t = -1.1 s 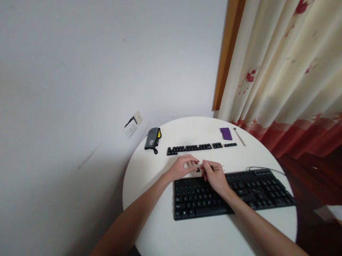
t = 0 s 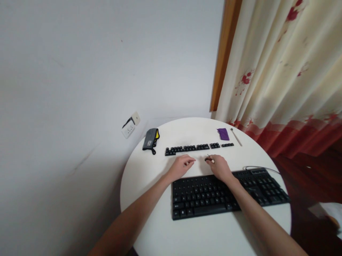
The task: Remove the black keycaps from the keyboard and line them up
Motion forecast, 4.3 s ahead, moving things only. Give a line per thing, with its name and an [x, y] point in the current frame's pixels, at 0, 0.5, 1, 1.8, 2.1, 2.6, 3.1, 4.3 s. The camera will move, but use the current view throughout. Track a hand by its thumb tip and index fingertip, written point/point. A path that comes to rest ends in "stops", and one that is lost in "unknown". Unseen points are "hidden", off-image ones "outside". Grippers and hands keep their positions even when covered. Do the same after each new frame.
wire keycap puller: [212, 160] [208, 162] [208, 163] [209, 161] [209, 161] [210, 161] [209, 162] [202, 180]
black keycap: [206, 159] [197, 164] [197, 163] [176, 154] [176, 153] [177, 153] stops
left hand: [195, 162]/[197, 162] [200, 166]/[201, 161] [199, 164]/[199, 161] [179, 156]/[180, 156] [178, 155]/[179, 152] [177, 155]/[178, 146] [178, 155]/[177, 144] [193, 179]/[196, 178]
right hand: [207, 161]/[205, 162] [200, 161]/[201, 170] [199, 161]/[197, 168] [203, 158]/[199, 165] [203, 158]/[199, 165] [203, 158]/[199, 166] [202, 159]/[199, 166] [195, 175]/[200, 184]

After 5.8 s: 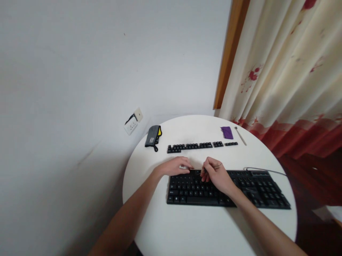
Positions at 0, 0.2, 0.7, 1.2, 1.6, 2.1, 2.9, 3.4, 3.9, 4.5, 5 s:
wire keycap puller: [211, 169] [211, 167] [213, 165] [212, 165] [213, 163] [213, 164] [212, 164] [213, 163] [206, 174] [204, 177] [211, 167]
black keycap: hidden [200, 169] [201, 167] [200, 167] [182, 147] [180, 152] [182, 150] stops
left hand: [192, 172]/[196, 172] [199, 170]/[200, 164] [200, 168]/[202, 167] [201, 171]/[204, 169] [189, 150]/[190, 147] [184, 154]/[184, 153] [183, 153]/[183, 143] [185, 155]/[187, 148] [193, 172]/[193, 172] [193, 172]/[195, 171] [196, 167]/[198, 164]
right hand: [203, 162]/[204, 171] [205, 160]/[205, 168] [207, 157]/[202, 162] [206, 157]/[202, 163] [208, 156]/[203, 162] [208, 156]/[203, 162] [207, 157]/[203, 163] [210, 155]/[203, 163] [196, 170]/[199, 182] [196, 172]/[198, 184] [202, 162]/[201, 172]

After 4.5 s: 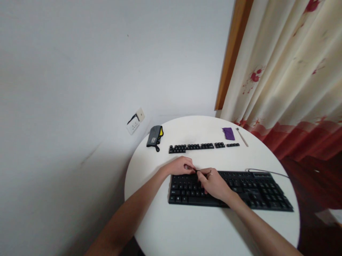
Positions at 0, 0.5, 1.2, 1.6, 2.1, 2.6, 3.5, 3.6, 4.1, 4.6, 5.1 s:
wire keycap puller: [206, 177] [212, 168] [215, 165] [216, 166] [216, 166] [216, 166] [216, 166] [217, 165] [217, 165] [210, 172] [205, 179]
black keycap: hidden [200, 172] [202, 165] [185, 151] [185, 152] [187, 151] stops
left hand: [194, 173]/[196, 172] [197, 168]/[199, 165] [202, 167]/[206, 164] [191, 153]/[191, 152] [188, 153]/[189, 151] [187, 153]/[188, 145] [187, 152]/[187, 144] [187, 152]/[188, 144] [198, 172]/[200, 172] [198, 174]/[198, 175] [197, 173]/[201, 173]
right hand: [197, 172]/[199, 185] [204, 162]/[203, 172] [207, 158]/[203, 160] [208, 157]/[204, 162] [208, 157]/[203, 164] [208, 158]/[203, 164] [208, 157]/[204, 162] [210, 156]/[204, 162] [213, 157]/[204, 161] [204, 165]/[207, 178] [197, 175]/[204, 188]

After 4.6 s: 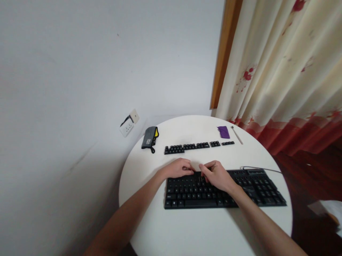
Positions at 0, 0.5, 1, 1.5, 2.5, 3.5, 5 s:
wire keycap puller: [206, 172] [201, 179] [208, 171] [208, 166] [215, 163] [215, 163] [211, 167]
black keycap: hidden hidden [201, 181] [198, 168] [184, 152] [186, 151] [187, 150]
left hand: [194, 174]/[194, 175] [193, 173]/[197, 173] [194, 173]/[196, 173] [200, 172]/[200, 169] [189, 153]/[188, 152] [188, 153]/[188, 143] [196, 175]/[198, 173]
right hand: [200, 165]/[203, 178] [192, 176]/[200, 188] [199, 166]/[200, 179] [202, 160]/[198, 166] [207, 153]/[203, 161] [206, 155]/[201, 162] [205, 160]/[204, 173]

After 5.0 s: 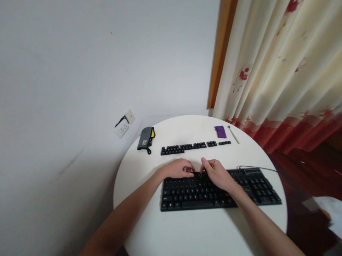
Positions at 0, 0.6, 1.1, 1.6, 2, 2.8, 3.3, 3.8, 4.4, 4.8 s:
wire keycap puller: [207, 167] [201, 178] [211, 168] [212, 164] stops
black keycap: hidden hidden [201, 176] [199, 166] [200, 164] [186, 151] stops
left hand: [193, 176]/[195, 174] [193, 176]/[196, 174] [197, 171]/[199, 171] [200, 169]/[201, 166] [199, 166]/[203, 164] [191, 152]/[191, 150] [189, 154]/[189, 151] [187, 153]/[188, 143] [187, 153]/[188, 142] [197, 165]/[198, 164]
right hand: [201, 160]/[200, 174] [193, 175]/[200, 186] [201, 162]/[202, 175] [203, 157]/[198, 161] [204, 156]/[200, 161] [207, 153]/[202, 161] [206, 154]/[202, 162] [205, 155]/[201, 162] [205, 154]/[201, 162] [206, 157]/[203, 169]

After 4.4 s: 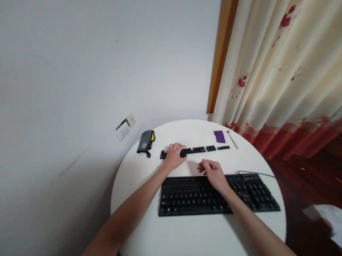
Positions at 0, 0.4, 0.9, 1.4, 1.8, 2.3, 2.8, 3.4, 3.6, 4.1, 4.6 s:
wire keycap puller: [211, 166] [210, 168] [208, 176] [209, 175] [211, 168] [212, 167] [216, 165] stops
black keycap: hidden hidden hidden [205, 186] [202, 176] [199, 168] [186, 153] stops
left hand: [185, 157]/[186, 146] [194, 169]/[196, 168] [195, 178]/[195, 178] [195, 178]/[198, 178] [202, 179]/[202, 170] [201, 171]/[202, 169] [193, 155]/[193, 154] [190, 158]/[190, 153] [189, 157]/[191, 149] [188, 156]/[189, 147] [188, 156]/[189, 147]
right hand: [202, 158]/[198, 166] [203, 161]/[201, 173] [196, 175]/[204, 186] [202, 176]/[205, 184] [203, 163]/[204, 172] [204, 160]/[200, 164] [207, 156]/[204, 164] stops

